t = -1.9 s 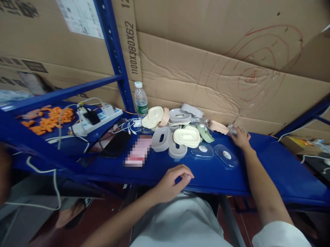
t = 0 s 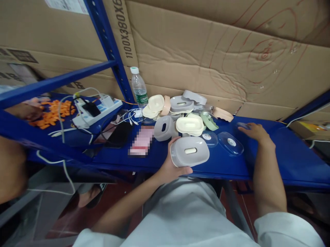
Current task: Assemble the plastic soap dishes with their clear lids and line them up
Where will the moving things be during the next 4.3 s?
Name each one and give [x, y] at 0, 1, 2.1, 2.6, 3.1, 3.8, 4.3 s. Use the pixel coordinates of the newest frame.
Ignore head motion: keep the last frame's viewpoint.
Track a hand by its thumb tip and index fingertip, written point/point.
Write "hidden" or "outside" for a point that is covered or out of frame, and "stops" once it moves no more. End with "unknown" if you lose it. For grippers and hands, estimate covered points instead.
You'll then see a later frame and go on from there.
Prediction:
clear plastic lid: [243, 126] [232, 129] stops
grey slotted soap dish insert: [190, 151] [203, 131] [228, 115] stops
cream soap dish tray: [190, 152] [191, 151] [196, 154] [259, 144] [259, 141] stops
cream soap dish tray: [189, 125] [189, 125] [189, 125] [189, 125] [189, 125] [206, 136] [199, 159]
left hand: [193, 172]/[180, 137] [195, 168]/[181, 137] [196, 178]/[186, 138] [172, 150]/[168, 162] [183, 155]/[185, 149] [174, 154]/[183, 151] [184, 154]/[189, 144]
right hand: [238, 125]/[246, 123] [214, 141]/[204, 132] [203, 168]/[196, 162] [263, 148]/[261, 140] [240, 150]/[237, 138] [215, 141]/[212, 140] [202, 174]/[200, 161]

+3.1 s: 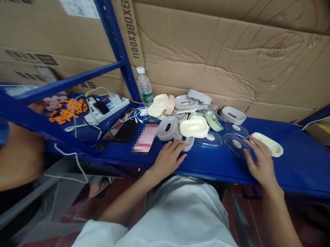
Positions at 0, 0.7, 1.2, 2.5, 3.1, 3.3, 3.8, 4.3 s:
cream soap dish tray: [194, 128] [206, 135] [200, 158] [207, 162] [195, 162] [194, 163] [192, 165] [194, 145]
cream soap dish tray: [199, 119] [199, 119] [199, 119] [199, 119] [199, 119] [189, 130] [199, 133] [219, 150]
grey slotted soap dish insert: [185, 141] [187, 138] [188, 139] [203, 152] [194, 153] [193, 154] [192, 155] [193, 143]
left hand: [184, 154]/[186, 148] [176, 153]/[185, 150] [185, 153]/[191, 144] [193, 166]/[198, 162] [187, 165]/[187, 163] [187, 166]/[186, 165] [188, 170]/[188, 163] [185, 150]/[189, 139]
right hand: [245, 152]/[242, 139] [218, 141]/[214, 141] [203, 174]/[201, 161] [211, 166]/[212, 157] [202, 134]/[199, 131] [194, 132]/[198, 130] [208, 130]/[205, 124] [232, 147]/[228, 141]

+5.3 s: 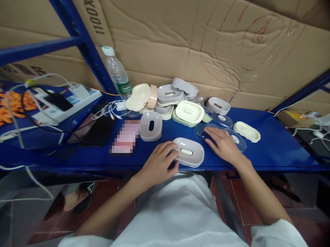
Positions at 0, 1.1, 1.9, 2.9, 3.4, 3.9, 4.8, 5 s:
clear plastic lid: [222, 119] [222, 119] [222, 119] [222, 119] [222, 119] [222, 119] [222, 119] [224, 126]
cream soap dish tray: [247, 132] [247, 132] [247, 132] [247, 132] [230, 143] [174, 151] [178, 154] [178, 156]
grey slotted soap dish insert: [188, 152] [188, 149] [259, 123] [264, 126] stops
grey slotted soap dish insert: [151, 126] [151, 126] [151, 126] [170, 138] [172, 136] [169, 135] [177, 144] [178, 147]
clear plastic lid: [205, 132] [189, 147] [259, 122] [264, 125] stops
clear plastic lid: [237, 141] [237, 141] [237, 141] [202, 137] stops
left hand: [176, 160]/[179, 158] [181, 160]/[183, 141] [180, 158]/[183, 151] [170, 150]/[172, 146] [167, 150]/[171, 143] [169, 150]/[172, 142] [172, 157]/[173, 148] [172, 158]/[174, 145]
right hand: [207, 139]/[203, 130] [190, 161]/[185, 147] [258, 124]/[265, 119] [215, 142]/[215, 128] [227, 159]/[220, 151] [190, 156]/[182, 152] [220, 127]/[221, 116] [224, 134]/[225, 124]

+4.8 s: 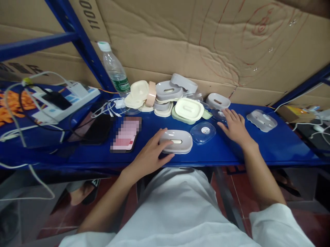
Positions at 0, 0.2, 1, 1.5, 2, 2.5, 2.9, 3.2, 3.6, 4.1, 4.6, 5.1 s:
clear plastic lid: [221, 116] [224, 122] [229, 131] stops
grey slotted soap dish insert: [218, 102] [218, 102] [218, 102] [218, 102] [218, 102] [218, 102] [218, 102] [217, 100] [222, 96] [177, 141] [174, 145] [176, 146]
cream soap dish tray: [189, 109] [189, 109] [189, 109] [189, 109] [189, 109] [189, 109] [174, 130] [171, 140] [173, 143] [170, 154] [174, 156] [177, 156]
grey slotted soap dish insert: [176, 141] [177, 143] [176, 144] [171, 146] [250, 123] [248, 122] stops
clear plastic lid: [203, 132] [203, 132] [177, 141] [172, 143] [250, 121] [248, 120] stops
left hand: [172, 154]/[173, 146] [173, 155]/[174, 142] [173, 156]/[169, 130] [172, 157]/[170, 132] [173, 158]/[177, 141] [173, 158]/[176, 147] [168, 148]/[174, 134] [168, 150]/[175, 142] [171, 153]/[173, 139] [173, 158]/[176, 136] [173, 160]/[177, 139] [171, 158]/[174, 139]
right hand: [219, 123]/[221, 113] [224, 131]/[225, 120] [187, 154]/[181, 140] [181, 157]/[173, 144] [249, 130]/[257, 120] [204, 127]/[200, 117] [188, 143]/[179, 140] [214, 107]/[214, 102] [223, 111]/[223, 105] [181, 159]/[174, 149] [180, 161]/[171, 153] [209, 107]/[209, 99]

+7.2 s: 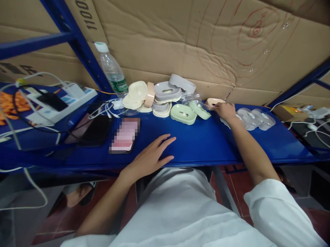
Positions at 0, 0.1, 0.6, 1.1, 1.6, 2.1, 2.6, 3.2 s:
peach slotted soap dish insert: [214, 104] [213, 101] [183, 141] [177, 145] [175, 144] [176, 139] [177, 142] [177, 142]
cream soap dish tray: [161, 113] [161, 113] [161, 113] [159, 112] [166, 123] [177, 150] stops
left hand: [172, 156]/[175, 138] [172, 156]/[176, 138] [173, 158]/[177, 146] [173, 158]/[171, 144] [168, 154]/[164, 146] [168, 149]/[168, 145] [172, 154]/[170, 150] [170, 154]/[170, 149]
right hand: [214, 107]/[215, 106] [217, 103]/[218, 103] [185, 153]/[179, 148] [162, 119]/[161, 114] [179, 127]/[176, 128] [194, 146]/[192, 128] [192, 153]/[184, 141] [190, 97]/[196, 92]

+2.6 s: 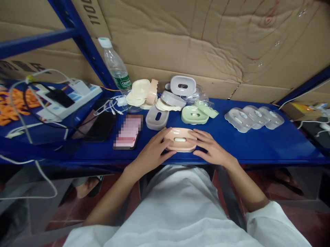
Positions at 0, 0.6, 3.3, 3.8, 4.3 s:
clear plastic lid: [200, 95] [199, 93] [178, 130] stops
left hand: [175, 151]/[173, 147] [173, 151]/[173, 147] [170, 145]/[169, 129] stops
right hand: [195, 151]/[187, 139] [194, 94]/[201, 89] unknown

